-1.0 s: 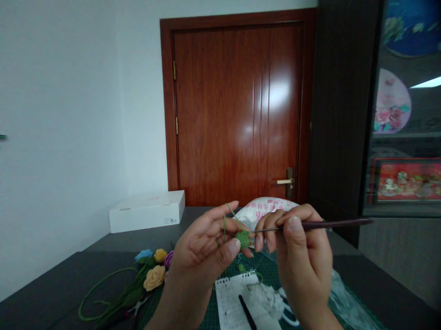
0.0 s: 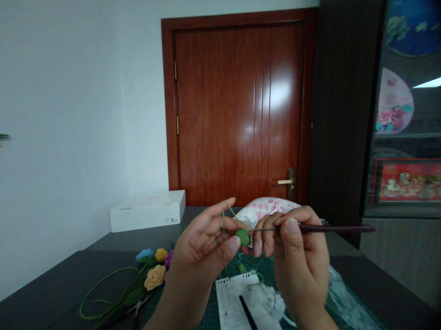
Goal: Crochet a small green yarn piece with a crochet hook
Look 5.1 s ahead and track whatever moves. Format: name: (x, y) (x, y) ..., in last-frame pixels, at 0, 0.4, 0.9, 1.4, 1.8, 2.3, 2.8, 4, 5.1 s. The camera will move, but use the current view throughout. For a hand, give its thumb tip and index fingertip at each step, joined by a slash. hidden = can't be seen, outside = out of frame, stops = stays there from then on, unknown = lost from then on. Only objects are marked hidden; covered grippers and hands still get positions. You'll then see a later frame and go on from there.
crochet hook with dark red handle: (310, 229) (304, 224) (303, 223) (294, 217) (289, 216) (260, 219) (268, 216) (279, 222) (295, 222)
left hand: (242, 234)/(234, 201) (243, 237)/(233, 199) (244, 239)/(233, 198) (244, 242)/(236, 201) (244, 241)/(236, 202) (247, 248)/(234, 201) (249, 246)/(226, 195) (241, 247)/(232, 202) (244, 243)/(226, 202)
right hand: (288, 218)/(287, 233) (287, 214)/(286, 233) (287, 213)/(286, 231) (282, 209)/(281, 229) (276, 210)/(277, 231) (258, 211)/(257, 228) (258, 211)/(261, 226) (270, 220)/(272, 227) (274, 225)/(274, 227)

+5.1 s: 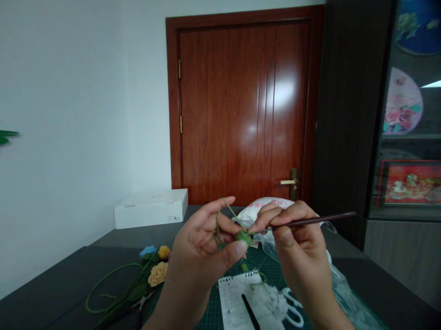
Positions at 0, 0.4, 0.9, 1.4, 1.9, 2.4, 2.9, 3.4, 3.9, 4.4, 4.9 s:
crochet hook with dark red handle: (302, 223) (332, 253) (264, 252) (267, 260) (266, 250) (285, 215) (273, 218) (253, 224) (279, 227) (273, 229) (299, 227)
small green crocheted piece: (244, 238) (243, 238) (245, 237) (251, 243) (249, 237) (249, 240) (246, 239) (245, 236) (243, 238) (238, 229) (247, 239)
left hand: (250, 242)/(231, 201) (249, 241)/(231, 202) (252, 243)/(230, 202) (259, 249)/(230, 204) (253, 240)/(226, 196) (251, 244)/(236, 198) (247, 240)/(234, 195) (245, 235)/(234, 198) (245, 236)/(224, 189) (242, 229)/(220, 186) (249, 239)/(242, 201)
right hand: (280, 225)/(281, 227) (276, 245)/(277, 245) (268, 247)/(253, 239) (273, 264)/(264, 250) (267, 256)/(262, 267) (275, 210)/(274, 228) (263, 212)/(261, 225) (254, 216)/(251, 226) (264, 214)/(268, 235) (259, 217)/(258, 233) (287, 223)/(278, 226)

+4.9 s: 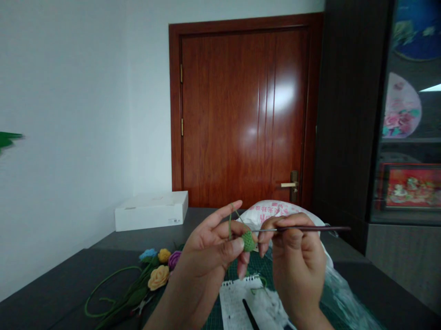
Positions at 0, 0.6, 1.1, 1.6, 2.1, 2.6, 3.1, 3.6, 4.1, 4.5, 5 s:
crochet hook with dark red handle: (300, 229) (279, 221) (279, 219) (280, 220) (291, 218) (321, 244) (339, 293) (326, 287) (312, 289) (295, 292) (268, 232)
small green crocheted piece: (249, 241) (248, 238) (247, 239) (246, 240) (246, 241) (244, 239) (243, 238) (241, 237) (238, 243) (241, 250) (241, 251)
left hand: (251, 241)/(244, 204) (259, 250)/(240, 207) (242, 228)/(247, 207) (255, 249)/(242, 209) (256, 247)/(242, 210) (255, 241)/(238, 207) (253, 242)/(236, 210) (249, 242)/(247, 218) (251, 251)/(235, 208) (256, 259)/(234, 210) (243, 254)/(241, 222)
right hand: (288, 225)/(280, 229) (259, 223)/(261, 225) (267, 221)/(265, 223) (267, 221)/(268, 224) (278, 221)/(276, 224) (273, 240)/(272, 239) (266, 258)/(263, 260) (271, 260)/(270, 255) (264, 264)/(268, 266) (262, 272)/(262, 275) (263, 226)/(262, 241)

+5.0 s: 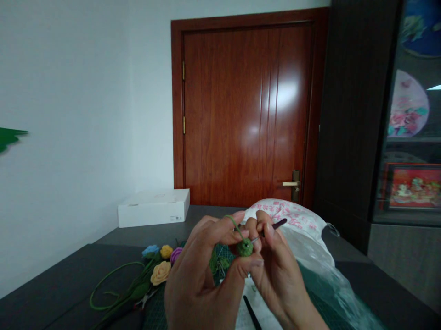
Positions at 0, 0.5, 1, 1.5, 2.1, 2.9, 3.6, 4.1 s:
crochet hook with dark red handle: (271, 229) (269, 234) (306, 240) (303, 233) (304, 227) (298, 237) (282, 249) (311, 277)
small green crocheted piece: (245, 247) (245, 251) (245, 246) (248, 249) (256, 254) (243, 244) (243, 242) (248, 236)
left hand: (247, 251)/(245, 219) (249, 253)/(251, 229) (240, 248)/(251, 231) (246, 248)/(253, 227) (246, 247)/(265, 247) (247, 247)/(240, 218) (256, 252)/(233, 205) (253, 238)/(233, 198)
right hand: (267, 223)/(266, 238) (263, 220)/(266, 240) (286, 225)/(288, 250) (285, 219)/(288, 244) (278, 218)/(289, 241) (279, 221)/(284, 246) (264, 254)/(273, 250) (272, 248)/(277, 257)

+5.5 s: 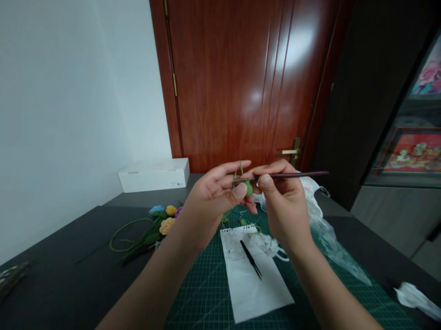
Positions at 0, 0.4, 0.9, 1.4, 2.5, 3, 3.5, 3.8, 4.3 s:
crochet hook with dark red handle: (281, 176) (273, 174) (261, 222) (250, 230) (252, 234) (252, 230) (259, 225) (254, 228) (256, 229)
small green crocheted piece: (247, 189) (248, 191) (243, 230) (235, 242) (235, 245) (236, 248) (235, 250) (233, 251) (230, 244)
left hand: (253, 187)/(253, 167) (253, 190)/(251, 173) (249, 236)/(249, 220) (239, 246)/(239, 227) (240, 252)/(235, 218) (238, 248)/(232, 213) (235, 248)/(233, 212) (235, 250)/(235, 217) (237, 252)/(227, 211)
right hand: (259, 174)/(263, 179) (253, 173)/(257, 179) (248, 221)/(251, 227) (242, 230)/(242, 234) (243, 232)/(245, 237) (248, 227)/(246, 235) (255, 223)/(253, 231) (251, 223)/(251, 234) (244, 231)/(244, 242)

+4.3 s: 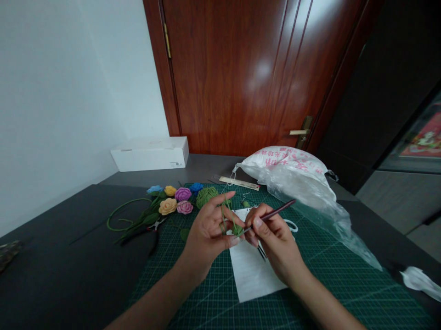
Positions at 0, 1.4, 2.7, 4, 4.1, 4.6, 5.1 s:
crochet hook with dark red handle: (269, 215) (261, 211) (271, 207) (263, 215) (267, 213) (286, 220) (241, 251)
small green crocheted piece: (237, 231) (242, 227) (253, 215) (239, 222) (235, 221) (234, 219) (230, 220)
left hand: (245, 240)/(233, 194) (246, 232)/(242, 202) (205, 201)/(201, 199) (250, 231)/(241, 228) (245, 225)/(237, 221) (240, 222)/(238, 217) (235, 222)/(233, 220)
right hand: (254, 218)/(253, 229) (251, 213)/(251, 221) (259, 205)/(260, 208) (255, 214)/(256, 216) (257, 211)/(258, 215) (262, 213)/(260, 216) (250, 266)/(245, 259)

